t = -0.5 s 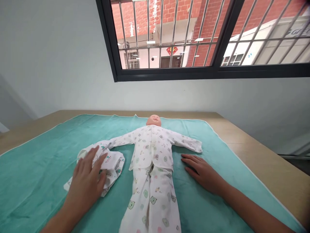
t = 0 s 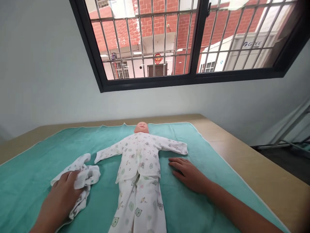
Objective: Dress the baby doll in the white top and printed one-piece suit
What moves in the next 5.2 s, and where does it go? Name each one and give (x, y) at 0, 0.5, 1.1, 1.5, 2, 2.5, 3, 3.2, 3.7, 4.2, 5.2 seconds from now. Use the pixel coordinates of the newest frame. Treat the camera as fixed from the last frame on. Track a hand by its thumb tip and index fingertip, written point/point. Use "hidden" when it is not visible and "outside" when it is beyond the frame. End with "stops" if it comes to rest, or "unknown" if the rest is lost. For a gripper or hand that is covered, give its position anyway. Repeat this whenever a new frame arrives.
bundle of white and teal-printed baby clothes: (118, 176) (176, 163) (221, 184) (218, 177) stops
right hand: (175, 172)/(168, 165) (182, 172)/(165, 147) (217, 169)/(212, 163) unknown

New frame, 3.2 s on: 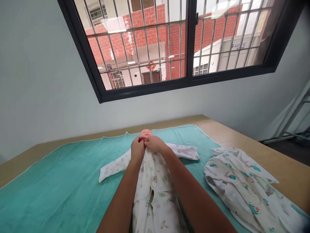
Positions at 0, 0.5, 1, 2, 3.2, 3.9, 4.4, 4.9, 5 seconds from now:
white baby top with bear print: (151, 163) (151, 164) (148, 168) (149, 168) (149, 169) (149, 169) (149, 170) (147, 172) (147, 172)
left hand: (143, 144)/(146, 139) (144, 144)/(149, 142) (137, 150)/(140, 149) (150, 154)/(142, 155) (145, 154)/(141, 159) (144, 154)/(142, 158) (142, 162)/(143, 157) (147, 167)/(146, 164) (150, 167)/(144, 167)
right hand: (146, 145)/(145, 148) (146, 144)/(148, 148) (156, 149)/(158, 151) (150, 153)/(152, 155) (151, 155)/(150, 156) (149, 152)/(153, 152) (151, 162)/(156, 160) (145, 169)/(149, 165) (151, 167)/(154, 166)

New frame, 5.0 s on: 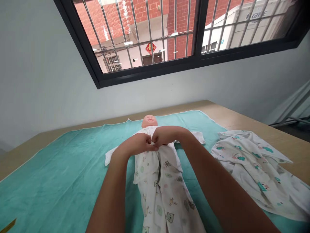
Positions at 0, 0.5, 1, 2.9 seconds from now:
white baby top with bear print: (154, 154) (155, 151) (155, 151) (181, 143)
left hand: (157, 149)/(150, 149) (153, 147)/(144, 146) (153, 144)/(144, 145) (127, 135)/(124, 138)
right hand: (156, 150)/(160, 148) (155, 144)/(154, 145) (154, 141)/(154, 142) (180, 128)/(180, 126)

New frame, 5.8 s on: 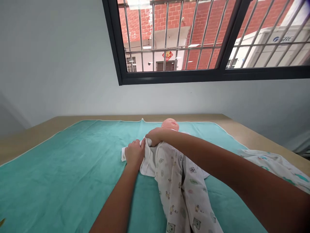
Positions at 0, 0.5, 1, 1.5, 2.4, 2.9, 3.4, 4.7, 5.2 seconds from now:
white baby top with bear print: (149, 161) (147, 159) (149, 156) (145, 159) (199, 165) (199, 156) (196, 154) (194, 156) (200, 162)
left hand: (143, 140)/(140, 146) (133, 139)/(135, 146) (128, 139)/(132, 146) (124, 139)/(129, 143) (168, 135)/(167, 136) (188, 146)/(187, 143) (183, 142)/(182, 139) (187, 137)/(183, 135) (187, 140)/(184, 137)

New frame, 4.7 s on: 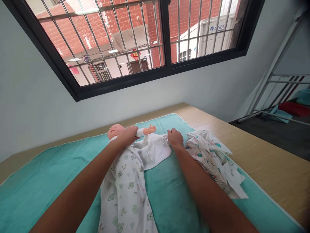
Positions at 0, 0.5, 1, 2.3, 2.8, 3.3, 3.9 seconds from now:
white baby top with bear print: (155, 150) (154, 156) stops
white baby pants with bear print: (125, 194) (125, 194) (124, 196) (129, 218) (130, 226) (130, 232) outside
left hand: (140, 137)/(137, 136) (132, 142)/(133, 139) (119, 158)/(113, 151) (109, 201)/(109, 201) outside/(106, 200) outside/(107, 218) outside/(97, 229)
right hand: (170, 130)/(170, 134) (154, 133)/(154, 132) (125, 167)/(130, 147) (132, 200)/(145, 192) outside/(135, 195) outside/(138, 202) outside/(136, 219)

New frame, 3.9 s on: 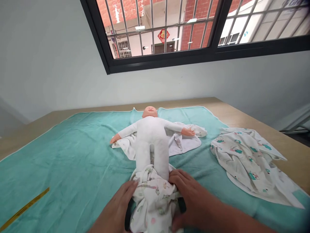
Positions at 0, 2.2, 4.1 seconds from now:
white baby pants with bear print: (154, 199) (143, 153) (87, 163)
left hand: (138, 232)/(136, 183) (106, 115)/(82, 125) (126, 151)/(125, 148)
right hand: (173, 227)/(167, 188) (157, 110)/(165, 109) (188, 153)/(185, 153)

